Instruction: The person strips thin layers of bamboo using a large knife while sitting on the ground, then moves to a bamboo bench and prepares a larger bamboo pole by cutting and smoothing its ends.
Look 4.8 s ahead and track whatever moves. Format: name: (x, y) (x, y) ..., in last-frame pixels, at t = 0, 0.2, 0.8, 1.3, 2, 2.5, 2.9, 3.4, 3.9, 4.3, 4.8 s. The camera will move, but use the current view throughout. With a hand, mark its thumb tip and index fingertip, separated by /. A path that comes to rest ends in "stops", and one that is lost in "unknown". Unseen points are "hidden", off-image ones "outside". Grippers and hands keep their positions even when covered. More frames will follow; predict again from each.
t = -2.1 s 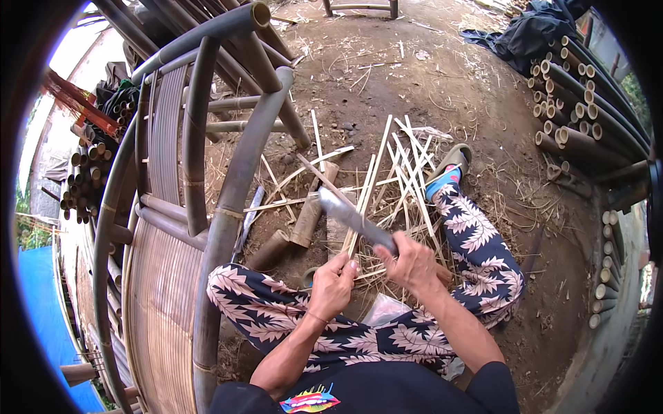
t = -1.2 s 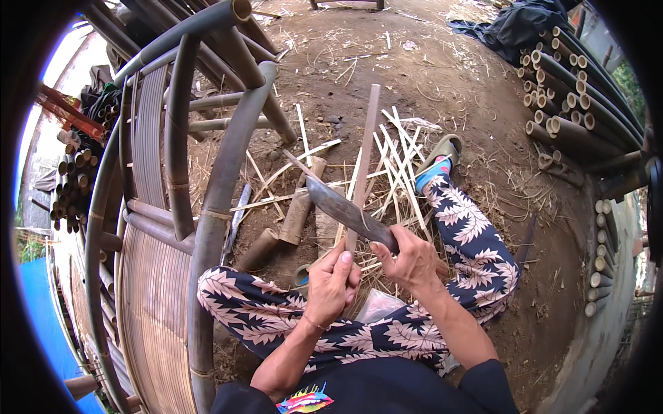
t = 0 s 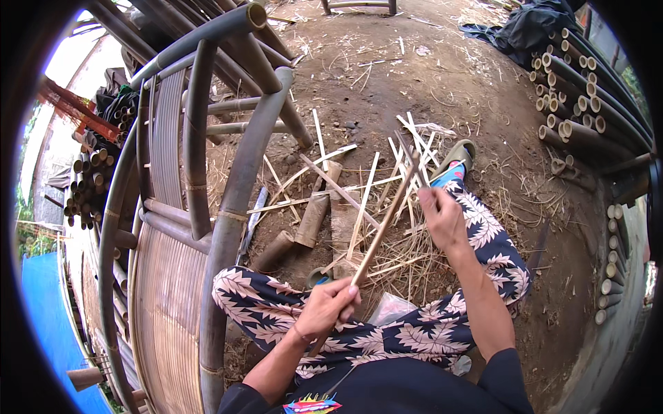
large knife with wooden handle: (421, 178) (363, 248) (462, 154) (390, 203) (398, 184) (370, 256) (406, 223) (370, 255) (377, 256) (391, 260) (366, 222)
flat bamboo strip: (373, 246) (353, 232) (350, 266) (370, 240) (374, 214) (269, 214) (320, 221) (350, 243) (359, 252) (357, 231) (354, 210)
left hand: (355, 290)/(364, 293) (353, 267)/(357, 257) (329, 323)/(339, 312) (361, 287)/(364, 267) (373, 214)/(358, 165) (256, 185)/(247, 160) (314, 202)/(314, 184) (352, 252)/(342, 228) (366, 257)/(352, 234) (452, 195)/(413, 179) (354, 141)/(327, 156)
right hand: (421, 192)/(426, 207) (372, 265)/(397, 258) (463, 165)/(463, 183) (404, 222)/(420, 225) (375, 230)/(370, 226) (370, 263)/(368, 266) (409, 240)/(405, 246) (388, 302)/(378, 286) (393, 308)/(386, 292) (391, 284)/(389, 277) (383, 253)/(383, 249)

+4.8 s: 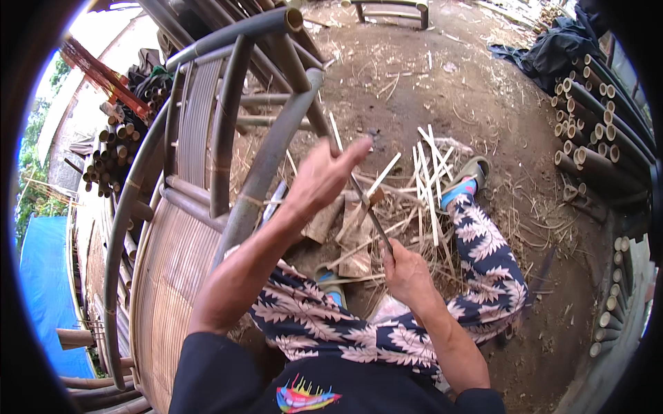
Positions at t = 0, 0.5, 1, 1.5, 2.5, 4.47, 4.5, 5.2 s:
large knife with wooden handle: (374, 217) (387, 202) (397, 192) (378, 244) (317, 234) (369, 241) (369, 240) (356, 256)
flat bamboo strip: (365, 205) (372, 196) (380, 192) (340, 203) (320, 202) (325, 209) (321, 213) (366, 223)
left hand: (371, 140)/(345, 153) (387, 165)/(375, 199) (392, 161)/(390, 174) (329, 197)/(323, 206) (262, 219)/(296, 235) (266, 223)/(289, 242) (268, 224)/(292, 241) (351, 277)/(355, 268)
right hand: (386, 248)/(387, 245) (399, 227)/(401, 230) (409, 215)/(413, 222) (386, 259)/(391, 265) (345, 252)/(350, 252) (377, 253)/(383, 257) (381, 252)/(387, 257) (364, 271)/(389, 262)

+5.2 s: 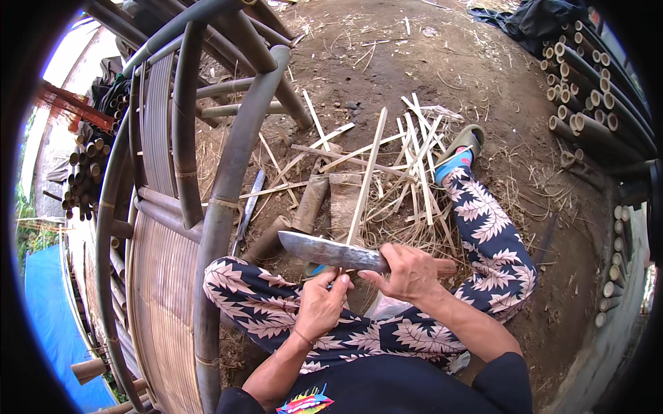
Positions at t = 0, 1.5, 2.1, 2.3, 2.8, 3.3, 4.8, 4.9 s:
large knife with wooden handle: (350, 257) (442, 156) (416, 172) (345, 258) (360, 226) (401, 180) (396, 216) (392, 213)
flat bamboo strip: (357, 215) (277, 222) (357, 260) (353, 236) (354, 244) (352, 253) (116, 125) (121, 123)
left hand: (347, 279)/(350, 268) (310, 294)/(313, 282) (343, 298)/(352, 287) (343, 275)/(349, 273) (337, 288)/(345, 284) (333, 298)/(341, 279) (118, 133)/(130, 137) (122, 128)/(132, 134)
right hand: (361, 275)/(388, 258) (439, 176)/(434, 196) (410, 189)/(419, 206) (359, 272)/(390, 259) (376, 251)/(404, 247) (411, 208)/(428, 220) (404, 238)/(409, 254) (402, 237)/(405, 252)

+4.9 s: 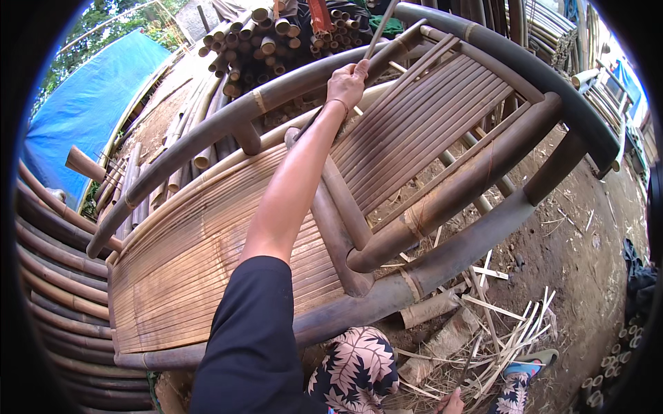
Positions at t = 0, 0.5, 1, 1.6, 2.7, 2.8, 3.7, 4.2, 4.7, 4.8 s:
large knife with wooden handle: (466, 368) (468, 385) (482, 395) (503, 378) (493, 395) (473, 404) (512, 406) (543, 388) (529, 371) (530, 371)
flat bamboo strip: (368, 54) (444, 77) hidden hidden hidden hidden hidden hidden hidden hidden
flat bamboo strip: (485, 306) (485, 306) (469, 316) (480, 343) (495, 361) (500, 370) (449, 318) (451, 402) (459, 386) (460, 385)
left hand: (366, 60)/(365, 77) (457, 89)/(442, 59) (460, 269)/(460, 266) (446, 379)/(440, 384) (451, 413)/(461, 400) outside/(479, 402) (463, 399)/(466, 392) outside outside/(443, 410) outside/(435, 412)
right hand: (456, 391)/(443, 398) (461, 395)/(444, 399) (472, 403)/(457, 402) (490, 400)/(491, 398) outside outside outside/(477, 413) (534, 391)/(518, 394) (516, 393)/(507, 401) (521, 390)/(518, 397)

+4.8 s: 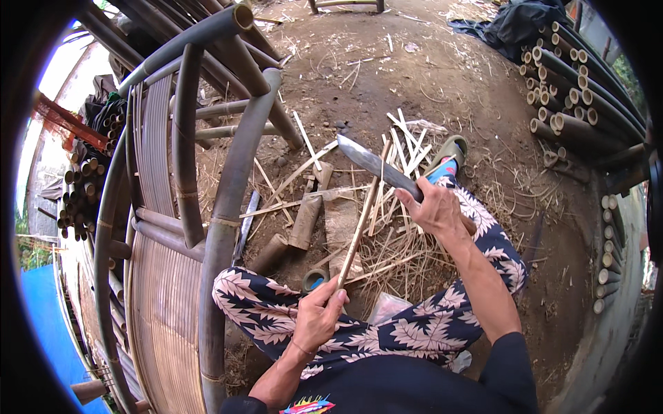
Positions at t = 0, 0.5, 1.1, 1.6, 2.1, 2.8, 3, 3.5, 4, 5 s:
large knife with wooden handle: (390, 174) (368, 213) (433, 155) (363, 212) (452, 129) (443, 133) (365, 212) (385, 185) (376, 209) (377, 176)
flat bamboo strip: (354, 243) (357, 226) (376, 252) (366, 204) (359, 249) (360, 242) (364, 200) (360, 235) (350, 254) (360, 217)
left hand: (342, 295)/(344, 280) (349, 254)/(353, 237) (346, 283)/(379, 284) (358, 238)/(366, 239) (339, 308)/(350, 302) (347, 291)/(357, 286) (355, 230)/(367, 229) (354, 267)/(363, 265) (339, 297)/(349, 296) (346, 262)/(356, 257)
right hand: (398, 192)/(423, 199) (374, 237)/(398, 235) (404, 174)/(400, 189) (373, 229)/(399, 224) (450, 153)/(454, 175) (442, 156)/(448, 179) (376, 230)/(403, 227) (392, 204)/(417, 211) (389, 223)/(411, 222) (387, 200)/(410, 207)

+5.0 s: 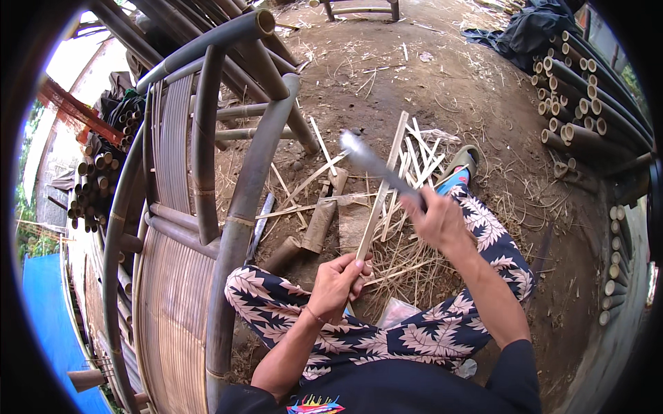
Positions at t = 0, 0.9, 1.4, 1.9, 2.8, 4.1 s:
large knife with wooden handle: (392, 178) (452, 155) (372, 221) (385, 204) (397, 206) (425, 189)
flat bamboo strip: (374, 217) (375, 252) (377, 210) (375, 214) (376, 252) (98, 185)
left hand: (360, 261)/(369, 257) (348, 314)/(354, 305) (362, 263)/(375, 264) (362, 263)/(372, 262) (350, 309)/(359, 306) (65, 214)/(75, 175)
right hand: (401, 201)/(423, 209) (453, 158)/(460, 178) (382, 239)/(410, 230) (398, 226)/(422, 229) (420, 216)/(438, 218) (434, 189)/(431, 213)

